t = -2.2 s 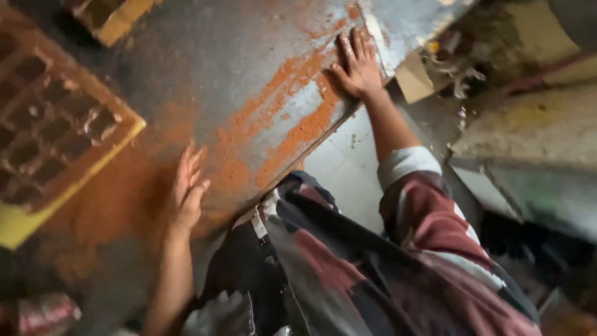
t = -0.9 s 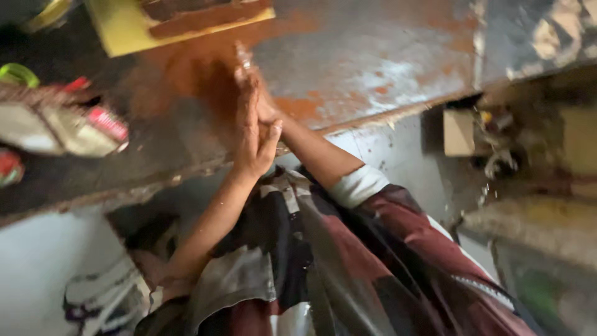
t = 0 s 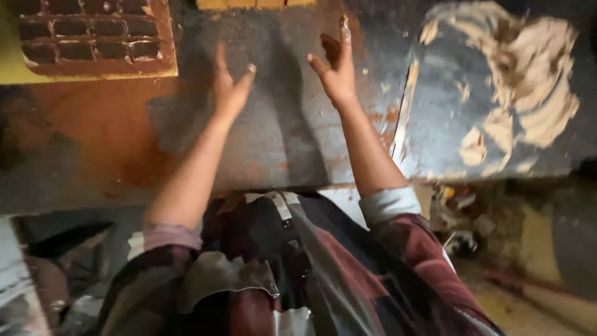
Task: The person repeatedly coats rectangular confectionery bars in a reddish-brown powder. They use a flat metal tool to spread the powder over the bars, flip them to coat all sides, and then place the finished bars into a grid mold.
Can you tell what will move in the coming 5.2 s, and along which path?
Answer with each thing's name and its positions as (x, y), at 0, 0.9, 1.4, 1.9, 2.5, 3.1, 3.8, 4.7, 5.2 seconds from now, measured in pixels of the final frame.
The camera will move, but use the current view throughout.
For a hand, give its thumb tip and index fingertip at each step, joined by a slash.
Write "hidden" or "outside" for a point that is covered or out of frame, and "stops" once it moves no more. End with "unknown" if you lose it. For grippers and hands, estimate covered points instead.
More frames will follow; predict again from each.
chocolate-topped cake bar: (255, 4) (264, 25) (288, 149) (307, 185) (300, 181) (297, 193) (306, 206) (276, 210) (291, 204)
flat metal spatula: (405, 112) (405, 112) (405, 112) (405, 112) (421, 129) (471, 201) (465, 202) (372, 232) (353, 222)
left hand: (252, 69)/(219, 44) (221, 51)/(205, 30) (245, 164)/(239, 147) (268, 193)/(255, 164) (319, 205)/(322, 171) (317, 202)/(307, 171) (327, 203)/(314, 174) (240, 202)/(209, 188) (244, 210)/(237, 191)
right hand: (309, 58)/(345, 19) (310, 26)/outside (341, 146)/(345, 102) (359, 178)/(383, 147) (405, 162)/(421, 144) (461, 217)/(475, 204) (442, 215)/(452, 210) (382, 249)/(380, 231) (367, 238)/(365, 223)

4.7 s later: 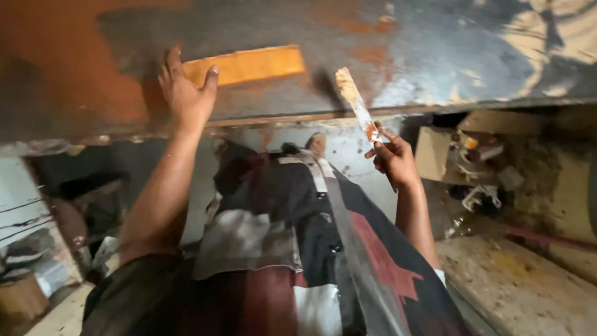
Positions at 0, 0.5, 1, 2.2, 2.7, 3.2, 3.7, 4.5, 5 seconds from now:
chocolate-topped cake bar: (244, 66) (233, 69) (228, 61) (232, 45) stops
flat metal spatula: (361, 112) (319, 88) (308, 85) (220, 85) (249, 87) (276, 74) (350, 54) (314, 2) (314, 2)
left hand: (213, 71)/(174, 48) (221, 87)/(217, 72) (220, 78)/(222, 66) (191, 58)/(218, 61) (180, 52)/(215, 59) (173, 51)/(205, 56) (103, 51)/(138, 48) (70, 62)/(87, 42) (114, 30)/(129, 12)
right hand: (376, 143)/(376, 126) (358, 124)/(355, 104) (343, 118)/(345, 106) (285, 135)/(286, 134) (301, 136)/(301, 131) (321, 130)/(321, 120) (381, 88)/(383, 85) (144, 31)/outside (344, 35)/(347, 35)

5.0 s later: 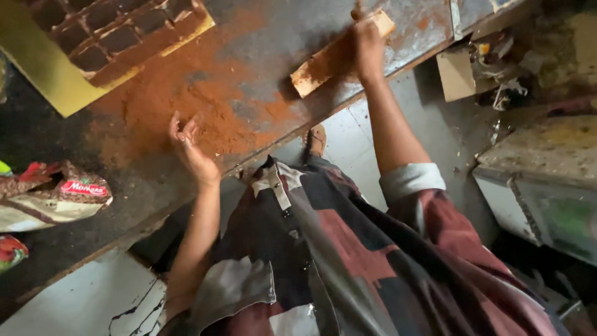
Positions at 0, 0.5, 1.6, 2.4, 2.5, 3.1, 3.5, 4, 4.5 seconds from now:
chocolate-topped cake bar: (338, 54) (306, 54) (284, 101) (302, 112) (306, 107) (298, 99) (277, 113) (276, 124) (295, 95)
flat metal spatula: (455, 19) (455, 19) (455, 19) (455, 19) (455, 19) outside outside outside outside
left hand: (180, 137)/(176, 114) (195, 124)/(189, 108) (260, 136)/(222, 130) (302, 164)/(267, 149) (307, 158)/(275, 141) (261, 122)/(256, 112) (244, 141)/(233, 142) (240, 150)/(232, 152) (257, 121)/(249, 122)
right hand: (358, 21)/(356, 19) (305, 66)/(301, 32) (321, 78)/(330, 33) (350, 107)/(355, 68) (368, 88)/(386, 46) (409, 17)/outside outside (422, 2)/outside (503, 35)/(513, 24)

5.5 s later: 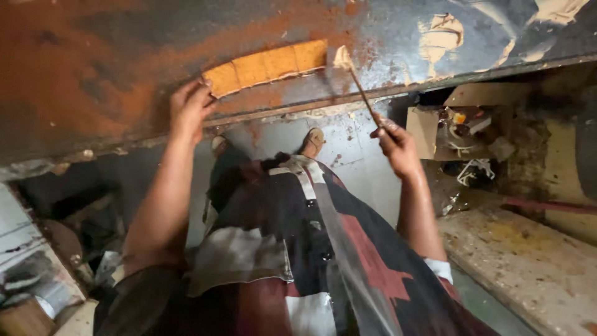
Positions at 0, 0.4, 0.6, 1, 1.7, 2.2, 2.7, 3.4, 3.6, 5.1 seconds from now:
chocolate-topped cake bar: (266, 68) (300, 67) (328, 66) (322, 64) (320, 54) (320, 54) (320, 54) (320, 54) (320, 54) (260, 51)
flat metal spatula: (363, 95) (339, 103) (322, 111) (322, 95) (321, 92) (368, 84) (355, 76) (361, 9) stops
left hand: (206, 85)/(207, 79) (242, 85)/(248, 78) (264, 73)/(275, 71) (261, 65)/(268, 67) (240, 53)/(258, 60) (236, 49)/(255, 57) (240, 45)/(253, 51) (67, 26)/(27, 21) (74, 30)/(74, 9) (197, 52)/(192, 42)
right hand: (381, 132)/(378, 119) (338, 142)/(340, 139) (336, 151)/(337, 146) (336, 134)/(337, 131) (319, 134)/(322, 127) (363, 127)/(369, 112) (357, 117)/(360, 111) (199, 63)/(196, 30) (106, 47)/outside (296, 56)/(314, 27)

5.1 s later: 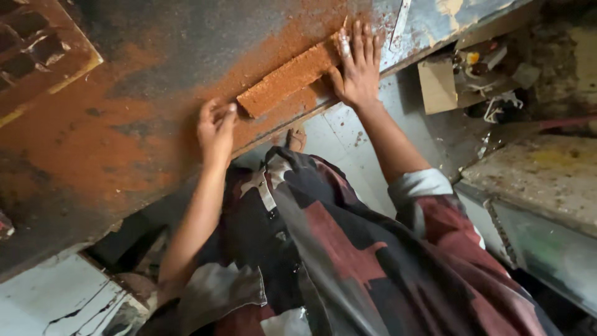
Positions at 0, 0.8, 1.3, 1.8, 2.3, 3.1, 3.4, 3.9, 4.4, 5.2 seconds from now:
chocolate-topped cake bar: (290, 77) (311, 66) (260, 20) outside outside hidden hidden hidden hidden hidden
left hand: (232, 106)/(220, 98) (297, 102)/(269, 65) (220, 43)/(216, 15) outside outside (144, 205)/(104, 158) (143, 228)/(104, 190) (125, 230)/(106, 187) (147, 170)/(128, 135) outside
right hand: (329, 65)/(342, 29) (356, 69)/(324, 29) (292, 21)/outside outside outside (301, 51)/(311, 35) (206, 113)/(212, 76) (184, 105)/(184, 67) (220, 113)/(221, 83) outside

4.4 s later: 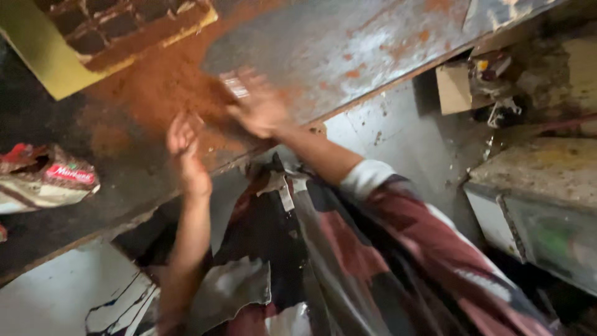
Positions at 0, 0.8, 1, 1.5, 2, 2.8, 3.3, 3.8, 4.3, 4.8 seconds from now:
chocolate-topped cake bar: outside outside outside outside (340, 43) (386, 21) (373, 28) (370, 34) (341, 47) (332, 71)
flat metal spatula: (469, 14) (469, 14) (469, 14) (469, 14) (469, 14) outside outside outside outside (447, 51)
left hand: (193, 146)/(176, 115) outside outside outside (311, 89)/(296, 68) (366, 58)/(351, 35) (363, 62)/(347, 42) (368, 68)/(359, 39) (292, 77)/(259, 73) (264, 105)/(267, 105)
right hand: (251, 107)/(254, 80) outside outside outside (369, 63)/(358, 28) outside outside (480, 9)/outside (504, 30)/(496, 22) (451, 80)/(442, 77)

